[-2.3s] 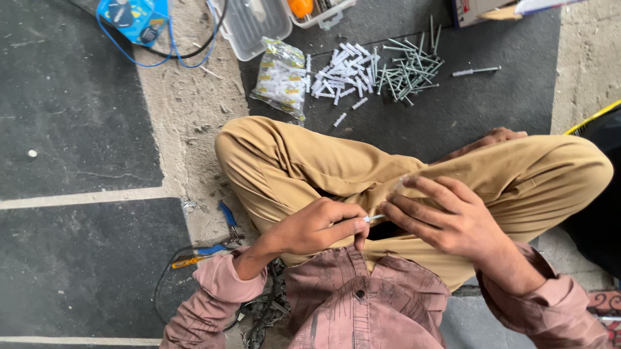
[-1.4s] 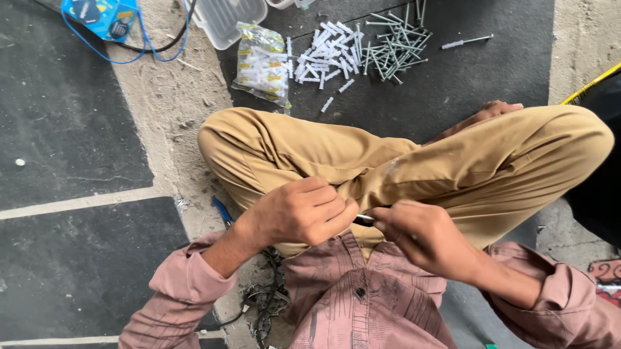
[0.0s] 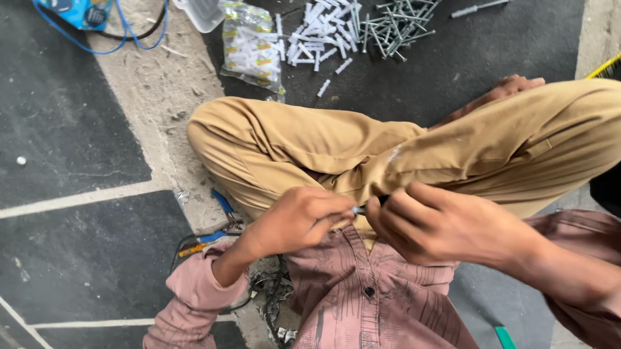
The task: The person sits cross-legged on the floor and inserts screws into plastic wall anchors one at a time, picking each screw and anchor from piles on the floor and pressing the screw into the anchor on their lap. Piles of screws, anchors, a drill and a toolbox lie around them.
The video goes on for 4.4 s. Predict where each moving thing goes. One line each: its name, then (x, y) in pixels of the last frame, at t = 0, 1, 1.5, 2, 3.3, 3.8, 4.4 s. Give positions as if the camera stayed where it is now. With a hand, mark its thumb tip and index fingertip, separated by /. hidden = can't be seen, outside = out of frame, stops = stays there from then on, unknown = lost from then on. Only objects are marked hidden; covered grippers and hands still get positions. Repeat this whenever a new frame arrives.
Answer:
white plastic wall anchor: (355, 210) (383, 182) (370, 200) hidden (342, 220) (344, 226) (472, 2)
long metal screw: (364, 209) (392, 183) (387, 195) (382, 207) (358, 220) (365, 228) outside
left hand: (345, 216)/(353, 206) (387, 193)/(385, 172) (368, 205)/(373, 208) (350, 204)/(358, 195) (327, 222)/(340, 214) (329, 218)/(335, 212) (344, 177)/(350, 142)
right hand: (401, 218)/(373, 191) (435, 202)/(402, 167) (419, 176)/(389, 176) (411, 208)/(394, 198) (386, 224)/(371, 210) (377, 234)/(372, 235) outside

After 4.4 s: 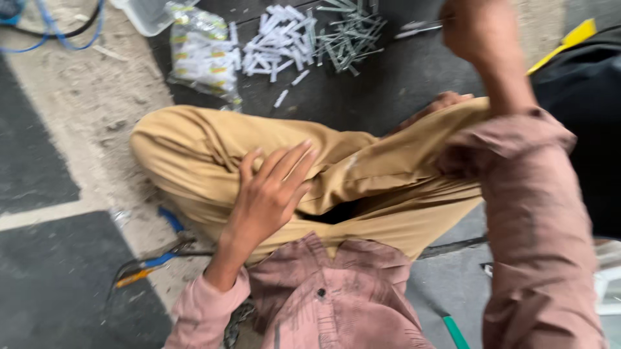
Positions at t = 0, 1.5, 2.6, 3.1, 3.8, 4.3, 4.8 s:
white plastic wall anchor: (411, 26) (420, 43) stops
long metal screw: (436, 22) (442, 46) stops
white plastic wall anchor: (300, 78) (291, 73) (308, 163) (313, 175) (321, 209) (306, 239) (326, 259)
long metal screw: hidden hidden (329, 176) (334, 187) (326, 217) (321, 238) hidden
left hand: (305, 186)/(310, 151) (300, 58)/(293, 40) (302, 162)/(313, 154) (320, 183)/(328, 171) (313, 207)/(312, 212) (305, 233)/(315, 242) (316, 267)/(322, 258)
right hand: (447, 17)/(437, 15) (321, 61)/(341, 57) (348, 188)/(348, 177) (348, 196)/(346, 183) (348, 216)/(331, 196) (350, 238)/(326, 226) (367, 266)/(344, 251)

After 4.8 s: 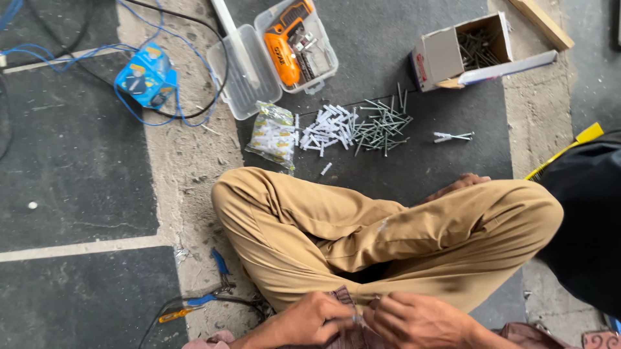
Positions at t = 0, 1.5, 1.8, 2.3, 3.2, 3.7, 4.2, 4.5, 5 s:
white plastic wall anchor: (354, 318) outside (374, 342) (361, 289) (358, 275) (357, 267) (359, 268) (364, 277) (357, 290)
long metal screw: hidden hidden (369, 302) (371, 291) (362, 299) (368, 273) (369, 267) (374, 274) (373, 286)
left hand: (344, 327)/(350, 318) outside (354, 293)/(356, 285) (356, 292)/(360, 300) (333, 287)/(338, 273) (348, 271)/(352, 259) (350, 276)/(353, 266) (362, 280)/(361, 296) (349, 290)/(356, 311)
right hand: (395, 332)/(373, 312) outside (399, 323)/(382, 300) (405, 305)/(383, 281) (389, 309)/(376, 292) (381, 282)/(375, 277) (390, 280)/(378, 259) (400, 275)/(385, 261) (383, 276)/(383, 267)

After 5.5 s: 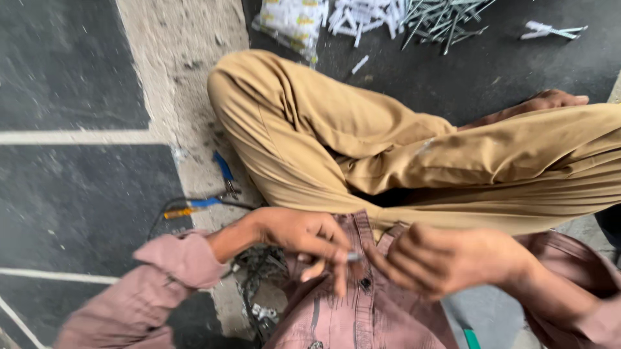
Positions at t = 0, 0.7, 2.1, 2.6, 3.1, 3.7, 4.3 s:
white plastic wall anchor: (351, 256) hidden hidden hidden hidden (554, 27) (554, 27)
long metal screw: (380, 212) (352, 203) hidden hidden hidden (584, 26) (584, 26)
white plastic wall anchor: (360, 64) (360, 64) (360, 64) (360, 64) (360, 64) (363, 64) (382, 76)
left hand: (345, 257)/(350, 274) (321, 196)/(330, 179) outside unknown
right hand: (407, 248)/(377, 239) (375, 213)/(365, 193) unknown

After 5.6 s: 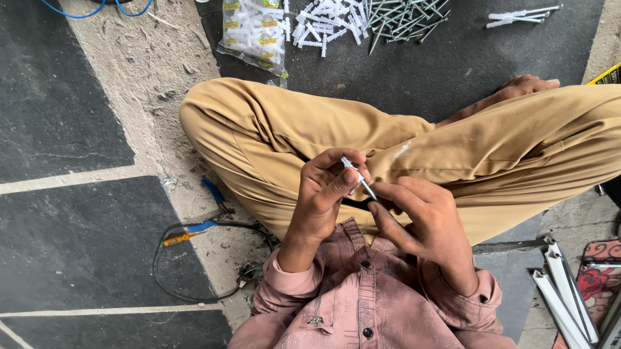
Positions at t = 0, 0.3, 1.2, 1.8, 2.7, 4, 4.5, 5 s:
long metal screw: (370, 191) (372, 190) (385, 185) (380, 185) (382, 186) (382, 172) (399, 175) (386, 180)
left hand: (352, 176)/(360, 161) (352, 175)/(359, 154) (355, 172)/(356, 148) (347, 175)/(347, 158) (352, 175)/(357, 161) (354, 161)/(355, 149) (367, 168)/(367, 155) (362, 172)/(364, 162)
right hand: (377, 208)/(376, 186) (380, 202)/(387, 183) (388, 193)/(399, 180) (381, 187)/(391, 178) (386, 186)/(394, 181) (397, 181)/(404, 170) (422, 172)/(418, 181) (392, 190)/(394, 168)

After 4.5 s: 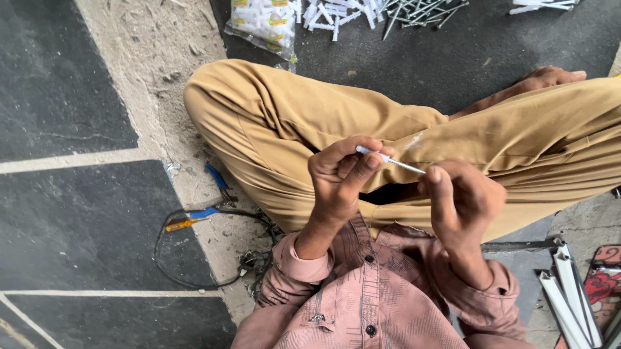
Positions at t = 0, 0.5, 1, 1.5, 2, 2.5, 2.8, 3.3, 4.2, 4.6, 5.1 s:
white plastic wall anchor: (373, 153) (366, 158) (367, 202) (354, 222) (365, 231) (375, 240) (365, 234) hidden hidden hidden hidden
long metal screw: (408, 168) (395, 172) (378, 202) (366, 220) (369, 210) (385, 238) (378, 233) (396, 217) (393, 253) (387, 223) (380, 221)
left hand: (376, 158)/(377, 145) (370, 163)/(372, 153) (360, 207)/(359, 213) (349, 228)/(359, 218) (348, 208)/(352, 203) (363, 241)/(351, 263) (362, 243)/(368, 231) (372, 213)/(374, 200) (378, 260)/(392, 243) (357, 214)/(363, 203) (371, 224)/(369, 237)
right hand: (433, 165)/(428, 174) (401, 182)/(405, 159) (417, 207)/(390, 190) (406, 211)/(379, 205) (392, 226)/(375, 207) (407, 223)/(386, 222) (432, 227)/(396, 222) (419, 227)/(403, 215) (450, 252)/(412, 238) (407, 235)/(397, 226) (413, 230)/(398, 212)

